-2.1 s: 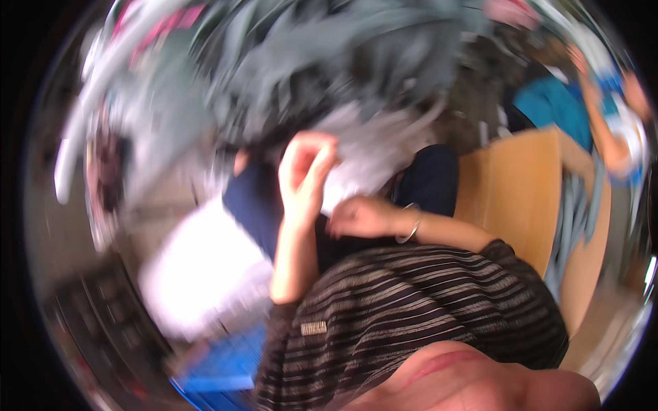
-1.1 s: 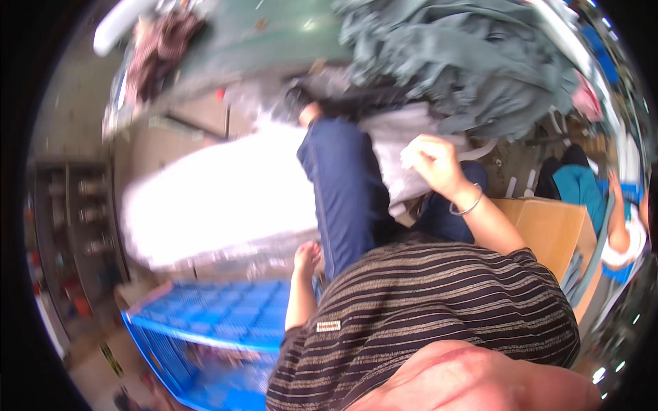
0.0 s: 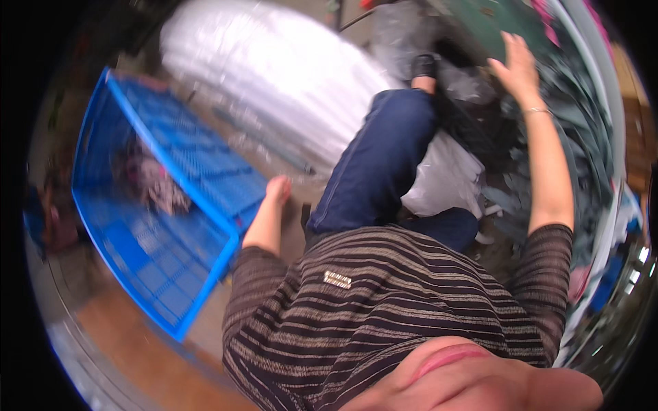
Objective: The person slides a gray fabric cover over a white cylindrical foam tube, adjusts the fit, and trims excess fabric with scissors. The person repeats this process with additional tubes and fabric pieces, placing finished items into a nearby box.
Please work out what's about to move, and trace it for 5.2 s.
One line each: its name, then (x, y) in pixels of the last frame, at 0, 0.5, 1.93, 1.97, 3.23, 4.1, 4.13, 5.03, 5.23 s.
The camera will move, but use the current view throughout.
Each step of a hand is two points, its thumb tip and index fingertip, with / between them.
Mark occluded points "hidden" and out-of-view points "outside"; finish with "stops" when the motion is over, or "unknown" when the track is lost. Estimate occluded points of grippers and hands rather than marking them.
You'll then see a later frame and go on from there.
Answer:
gray fabric-covered foam tube: (265, 141) (265, 141) (265, 141) (265, 141) (224, 132) (401, 132) (391, 144) (469, 201) (476, 213)
left hand: (289, 174)/(288, 179) (317, 168)/(315, 166) (298, 163)/(292, 162) (297, 163)/(290, 162) (267, 132)/(254, 125) (435, 216)/(485, 197) (434, 227)/(487, 208) (521, 247)/(518, 230) (529, 245)/(536, 238)
right hand: (497, 57)/(509, 33) (488, 59)/(500, 33) (493, 62)/(507, 36) (494, 62)/(508, 37) (481, 68)/(494, 37) (471, 240)/(481, 218) (466, 244)/(478, 222) (535, 243)/(529, 246) (534, 258)/(530, 261)

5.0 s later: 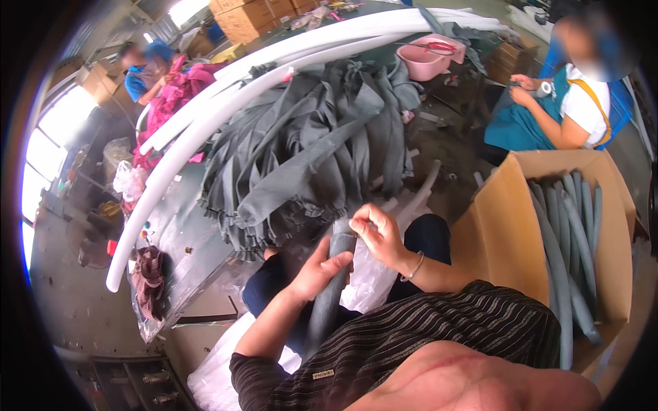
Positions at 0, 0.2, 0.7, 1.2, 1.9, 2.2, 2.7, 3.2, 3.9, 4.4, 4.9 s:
gray fabric-covered foam tube: (330, 288) (337, 285) (330, 302) (315, 312) (326, 287) (323, 285) (329, 269) (330, 276) (327, 262) (324, 276) (318, 275)
left hand: (349, 254)/(347, 240) (345, 245)/(348, 219) (324, 259)/(325, 257) (323, 248)/(321, 248) (312, 223)/(314, 217) (313, 220)/(311, 218) (315, 229)/(340, 211) (341, 224)/(321, 208) (328, 240)/(340, 219) (305, 213)/(333, 214) (289, 201)/(298, 192)
right hand: (351, 223)/(358, 227) (363, 229)/(371, 228) (335, 269)/(342, 258) (327, 263)/(334, 258) (330, 221)/(329, 221) (321, 230)/(324, 225) (331, 190)/(331, 191) (317, 178)/(320, 180) (321, 162)/(326, 168) (309, 211)/(310, 209) (308, 193)/(312, 195)

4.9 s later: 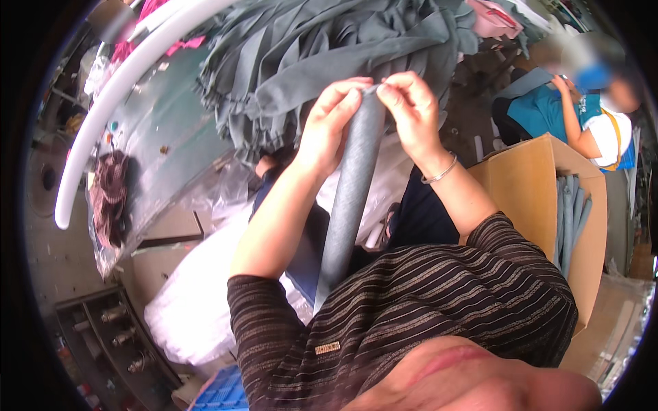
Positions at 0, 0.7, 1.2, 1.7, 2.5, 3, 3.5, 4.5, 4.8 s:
gray fabric-covered foam tube: (351, 192) (358, 195) (348, 210) (341, 197) (340, 202) (329, 205) (339, 205) (315, 198) (313, 201)
left hand: (354, 89)/(364, 82) (395, 132)/(386, 115) (386, 136)/(386, 132) (369, 129)/(372, 127) (368, 126)/(366, 124) (348, 128)/(354, 122) (345, 113)/(370, 123) (329, 115)/(327, 116) (326, 120)/(325, 119)
right hand: (381, 87)/(383, 91) (394, 97)/(396, 102) (410, 35)/(412, 29) outside (344, 61)/(326, 36) (337, 58)/(327, 40) (353, 120)/(350, 118) outside (327, 104)/(309, 89)

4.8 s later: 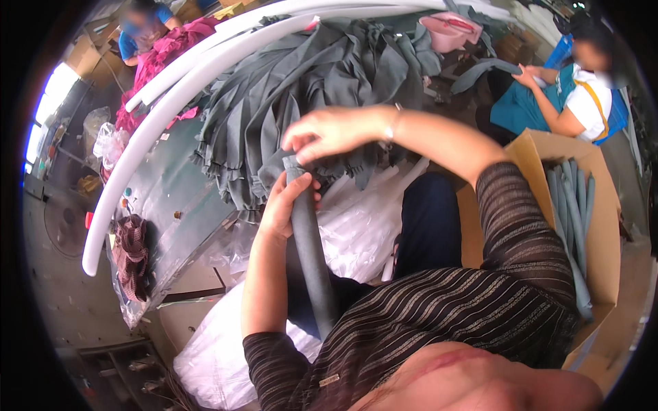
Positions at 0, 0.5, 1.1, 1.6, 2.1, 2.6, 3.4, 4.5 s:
gray fabric-covered foam tube: (309, 247) (328, 242) (335, 237) (335, 242) (350, 249) (348, 262) (353, 278) (366, 270)
left hand: (308, 175)/(309, 172) (335, 183)/(336, 164) (355, 205)/(354, 183) (355, 198)/(361, 181) (374, 221)/(381, 202) (367, 219)/(374, 216) (377, 244)/(389, 242) (392, 209)/(388, 198)
right hand: (305, 161)/(289, 150) (331, 159)/(334, 155) (333, 145)/(343, 145) (345, 141)/(351, 142) (350, 162)/(360, 160) (347, 202)/(351, 193) (352, 220)/(365, 211) (373, 187)/(388, 186)

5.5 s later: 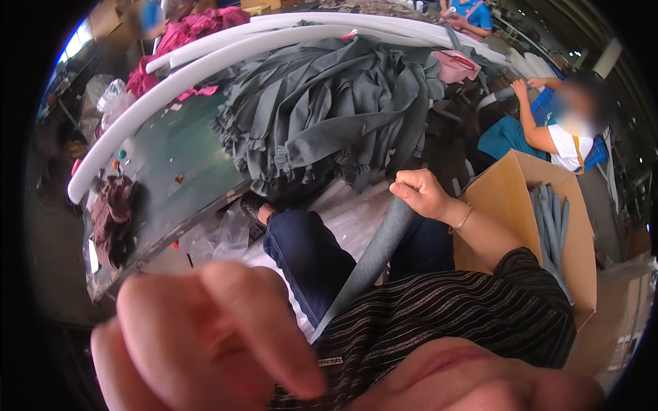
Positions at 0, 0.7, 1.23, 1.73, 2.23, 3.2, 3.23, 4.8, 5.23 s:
gray fabric-covered foam tube: (374, 257) (375, 194) (373, 191) (387, 190) (402, 174) (413, 146) (415, 145) (419, 132) (419, 158)
left hand: outside (428, 171)/(408, 122) (402, 137)/(413, 143) (415, 165)/(414, 165) (418, 186)/(414, 178) (387, 222)/(383, 204) (381, 228)/(378, 209) (360, 242)/(356, 231) (277, 277)/(277, 251)
right hand: (391, 188)/(410, 196) (404, 100)/(411, 115) (401, 109)/(400, 120) (403, 109)/(421, 123) (424, 156)/(425, 123) (401, 148)/(403, 142) (407, 141)/(409, 135) (375, 181)/(379, 175) (483, 106)/(482, 98)

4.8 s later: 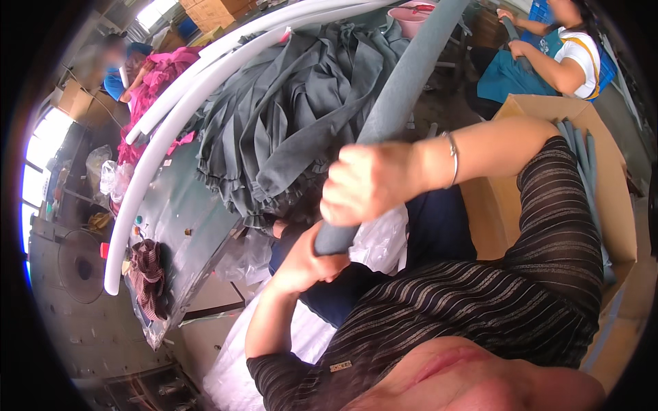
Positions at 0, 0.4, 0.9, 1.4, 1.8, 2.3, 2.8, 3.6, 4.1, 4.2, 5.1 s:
gray fabric-covered foam tube: (382, 125) (388, 157) (384, 149) (412, 131) (456, 132) (484, 142) (484, 147) hidden hidden hidden hidden
gray fabric sleeve: (321, 134) (321, 134) (321, 134) (321, 134) (321, 134) (321, 134) (321, 134) (321, 134) (331, 171) (328, 180) (357, 179)
left hand: (346, 262)/(342, 249) (285, 302)/(280, 278) (283, 247)/(274, 231) (330, 222)/(318, 197) (353, 199)/(354, 172) (287, 154)/(288, 140) (340, 169)/(344, 147) (314, 167)/(314, 159) (301, 190)/(301, 179) (301, 184)/(300, 167) (242, 261)/(243, 263)
right hand: (342, 200)/(343, 194) (458, 63)/(452, 55) (508, 59)/(509, 46) (438, 102)/(431, 94) (423, 147)/(422, 142) (570, 140)/(577, 135) (580, 155)/(587, 136) (462, 162)/(462, 146) (397, 195)/(401, 196) (399, 190)/(404, 191) (384, 213)/(384, 212)

